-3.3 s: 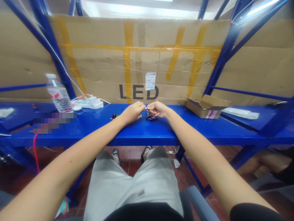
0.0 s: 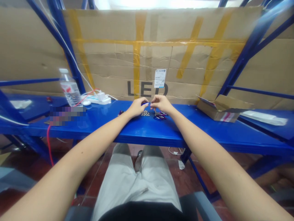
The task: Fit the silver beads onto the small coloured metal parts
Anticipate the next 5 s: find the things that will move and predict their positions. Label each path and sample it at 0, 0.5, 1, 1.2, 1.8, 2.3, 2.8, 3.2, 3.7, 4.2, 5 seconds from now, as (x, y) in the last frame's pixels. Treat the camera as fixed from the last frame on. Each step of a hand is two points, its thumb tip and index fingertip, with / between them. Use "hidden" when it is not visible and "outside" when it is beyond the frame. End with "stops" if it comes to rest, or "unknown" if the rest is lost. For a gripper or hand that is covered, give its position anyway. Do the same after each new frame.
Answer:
small blue laser pointer flashlight: (146, 104) (146, 106) (147, 106) (149, 106) (151, 106) (151, 106) (153, 106) (153, 104) (151, 105) (149, 106) (151, 105)
right hand: (148, 106)/(153, 103) (151, 108)/(152, 105) (151, 108)/(153, 110) (153, 107)/(153, 111) (150, 108)/(155, 110) (152, 108)/(155, 109) (155, 108)/(157, 107) (154, 107)/(157, 106) (153, 107)/(155, 107) (151, 108)/(155, 110) (156, 107)/(156, 106)

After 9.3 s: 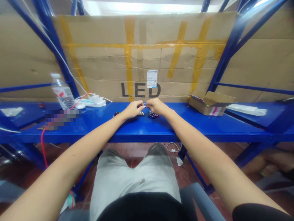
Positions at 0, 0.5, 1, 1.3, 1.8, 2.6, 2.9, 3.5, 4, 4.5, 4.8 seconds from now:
small coloured metal carabiner clip: hidden hidden hidden hidden hidden hidden (150, 115) (150, 103) (146, 104) stops
left hand: (144, 107)/(143, 109) (146, 107)/(140, 110) (146, 107)/(143, 109) (145, 107)/(144, 109) (146, 105)/(145, 107) (142, 105)/(143, 104) (142, 105)/(143, 105) (141, 104)/(142, 103) stops
right hand: (147, 106)/(149, 110) (148, 108)/(146, 111) (147, 106)/(148, 111) (146, 108)/(150, 110) (145, 106)/(148, 107) (151, 118)/(149, 117) (151, 119)/(150, 117) (149, 103)/(147, 101) (143, 102)/(147, 103) stops

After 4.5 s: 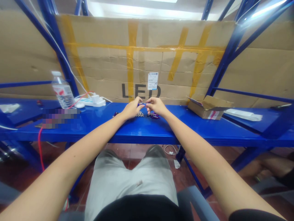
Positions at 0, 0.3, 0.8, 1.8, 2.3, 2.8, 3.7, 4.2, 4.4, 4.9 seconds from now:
left hand: (143, 105)/(142, 103) (143, 106)/(142, 103) (144, 108)/(143, 110) (143, 105)/(144, 106) (144, 107)/(145, 106) (143, 106)/(144, 106) stops
right hand: (144, 104)/(147, 103) (143, 104)/(146, 103) (146, 107)/(145, 107) (150, 107)/(147, 108) (150, 107)/(147, 108) (149, 106)/(146, 108) (150, 106)/(146, 108) (148, 104)/(147, 104) (148, 105)/(145, 105) (144, 106)/(146, 109)

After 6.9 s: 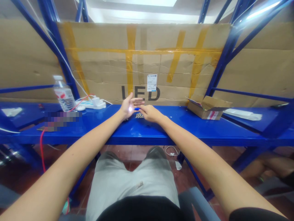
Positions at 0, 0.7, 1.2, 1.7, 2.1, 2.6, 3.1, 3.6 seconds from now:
left hand: (132, 91)/(143, 99) (132, 91)/(143, 99) (130, 90)/(142, 98) (130, 91)/(142, 98) (130, 90)/(143, 97) (130, 90)/(143, 98) (131, 91)/(143, 98) (141, 104)/(140, 105)
right hand: (139, 110)/(137, 110) (139, 110)/(137, 111) (139, 110)/(135, 109) (139, 110)/(135, 108) (140, 110)/(136, 109) (140, 109)/(138, 109) (140, 109)/(137, 110) (143, 107)/(142, 105)

